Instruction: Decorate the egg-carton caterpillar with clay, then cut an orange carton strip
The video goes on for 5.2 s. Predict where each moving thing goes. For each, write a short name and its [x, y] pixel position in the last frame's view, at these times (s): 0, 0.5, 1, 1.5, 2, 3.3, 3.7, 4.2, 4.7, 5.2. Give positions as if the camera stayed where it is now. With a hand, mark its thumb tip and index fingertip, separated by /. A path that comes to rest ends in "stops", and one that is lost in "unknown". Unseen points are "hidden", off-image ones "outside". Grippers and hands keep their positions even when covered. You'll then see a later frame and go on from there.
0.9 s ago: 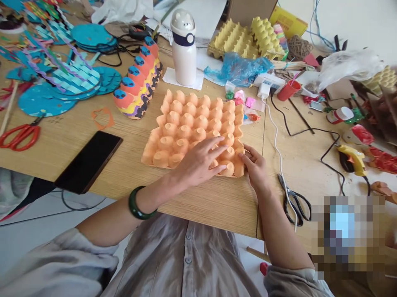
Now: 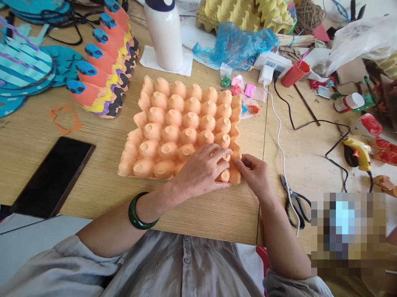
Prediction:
orange egg carton tray: [184, 130] [183, 131] [183, 131] [183, 129] [181, 128] [189, 122] [191, 129] [201, 127] [222, 132] [212, 125]
left hand: [227, 178]/[228, 164] [226, 180]/[224, 168] [225, 177]/[226, 167] [225, 171]/[227, 168] [224, 172]/[225, 164] [230, 172]/[234, 164] [225, 158]/[223, 143] [169, 119]/[162, 108] [185, 124]/[182, 115] [248, 187]/[267, 137]
right hand: [231, 157]/[237, 167] [228, 160]/[232, 170] [231, 159]/[235, 169] [233, 161]/[235, 168] [225, 169]/[230, 173] [249, 170]/[237, 170] [244, 159]/[244, 170] [253, 159]/[249, 161] [262, 167]/[254, 171] [259, 153]/[251, 150]

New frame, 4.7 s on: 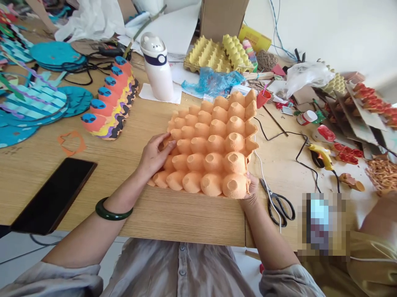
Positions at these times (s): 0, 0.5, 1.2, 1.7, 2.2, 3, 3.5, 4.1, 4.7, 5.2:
orange egg carton tray: [206, 145] [196, 140] [193, 141] [190, 142] [186, 149] [187, 152] [187, 155] stops
torn orange carton strip: hidden hidden hidden [235, 148] [234, 155] [234, 154] [235, 155] [236, 158] stops
left hand: [175, 141]/[173, 133] [228, 187]/[235, 146] [217, 175]/[233, 160] [213, 178]/[227, 162] [212, 186]/[226, 172] [216, 191]/[229, 175] [213, 193]/[228, 177] [213, 193]/[226, 179] [214, 194]/[229, 180] [217, 198]/[230, 182]
right hand: [239, 171]/[235, 175] [236, 160]/[230, 158] [231, 154]/[225, 158] [235, 157]/[234, 169] [229, 156]/[228, 166] [228, 158]/[228, 161] [227, 159]/[228, 163] [231, 158]/[230, 164] [227, 168]/[228, 172] [227, 169]/[226, 175]

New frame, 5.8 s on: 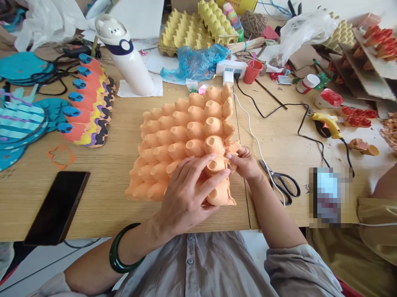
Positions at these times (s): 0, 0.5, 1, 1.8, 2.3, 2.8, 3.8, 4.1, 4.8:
orange egg carton tray: [184, 148] [176, 152] [172, 159] [173, 160] [172, 161] [173, 160] [175, 162] [177, 163] [169, 165]
torn orange carton strip: [232, 144] [237, 143] [225, 149] [225, 152] [223, 154] [223, 152] [225, 147] stops
left hand: [222, 192]/[227, 171] [213, 193]/[221, 175] [209, 199]/[219, 181] [214, 168]/[214, 156] [212, 167]/[214, 160] [212, 169]/[214, 160] [214, 172]/[216, 161] [215, 172]/[219, 163] [212, 166]/[216, 165]
right hand: [225, 156]/[224, 160] [231, 143]/[229, 146] [217, 150]/[221, 160] [213, 150]/[218, 157] [211, 156]/[216, 159] [212, 157]/[216, 158] [216, 159]/[219, 158] [218, 159]/[220, 158] [224, 140]/[220, 150]

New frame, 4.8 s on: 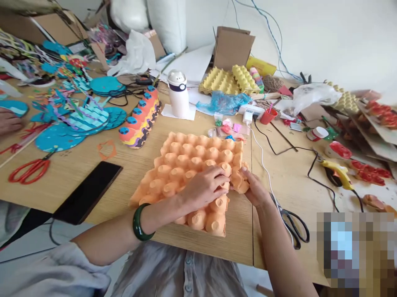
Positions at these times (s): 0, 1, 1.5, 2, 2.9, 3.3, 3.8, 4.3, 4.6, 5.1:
orange egg carton tray: [189, 177] [186, 177] [186, 181] [189, 189] [188, 181] [189, 179] [182, 181] [176, 181] [178, 184] [184, 193]
torn orange carton strip: [239, 173] [230, 169] [234, 174] [242, 178] [238, 173] [235, 174] [232, 177] [230, 178] [232, 179] [236, 182]
left hand: [226, 186]/[229, 187] [224, 173]/[227, 170] [228, 179]/[231, 176] [232, 184]/[235, 178] [228, 166]/[229, 159] [230, 165]/[227, 161] [226, 166]/[225, 164] [225, 168]/[226, 165] [228, 172]/[228, 167] [231, 173]/[230, 166]
right hand: [241, 166]/[234, 174] [225, 168]/[231, 172] [230, 172]/[233, 179] [237, 178]/[235, 182] [236, 173]/[233, 175] [242, 165]/[238, 170] [232, 164]/[234, 167] [228, 166]/[231, 169] [232, 168]/[235, 172] [236, 169]/[236, 175]

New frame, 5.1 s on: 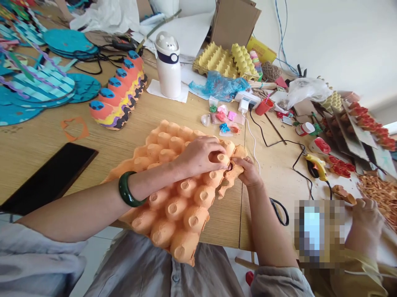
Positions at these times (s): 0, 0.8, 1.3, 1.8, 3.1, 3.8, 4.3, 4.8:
orange egg carton tray: [174, 181] [178, 175] [169, 166] [164, 164] [162, 155] stops
torn orange carton strip: [231, 172] [235, 162] [236, 164] [245, 170] [236, 155] [241, 147] stops
left hand: [225, 163]/[225, 156] [227, 152]/[226, 144] [222, 153]/[223, 148] [217, 158]/[217, 157] [208, 147]/[213, 145] [196, 158]/[202, 158] [196, 161]/[201, 162] [192, 163]/[197, 163]
right hand: [230, 159]/[230, 165] [235, 144]/[228, 144] [234, 148]/[234, 153] [234, 159]/[240, 159] [232, 166]/[237, 148] [234, 189]/[232, 177] [230, 190]/[226, 179] [227, 190]/[224, 177]

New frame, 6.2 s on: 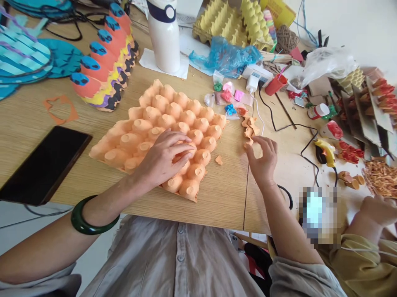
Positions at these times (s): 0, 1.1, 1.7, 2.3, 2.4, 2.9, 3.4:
orange egg carton tray: [163, 139] [163, 139] [171, 136] [180, 134] [182, 135] [180, 138] [176, 152]
left hand: [190, 151]/[195, 151] [187, 173]/[192, 155] [188, 182]/[195, 160] [162, 145]/[165, 131] [164, 141]/[167, 126] [211, 113]/[212, 101] [211, 128]/[217, 115]
right hand: [248, 145]/[248, 139] [253, 134]/[254, 127] [221, 149]/[219, 145] [226, 144]/[224, 140] [227, 140]/[225, 136] [225, 139]/[223, 135] [230, 133]/[233, 129]

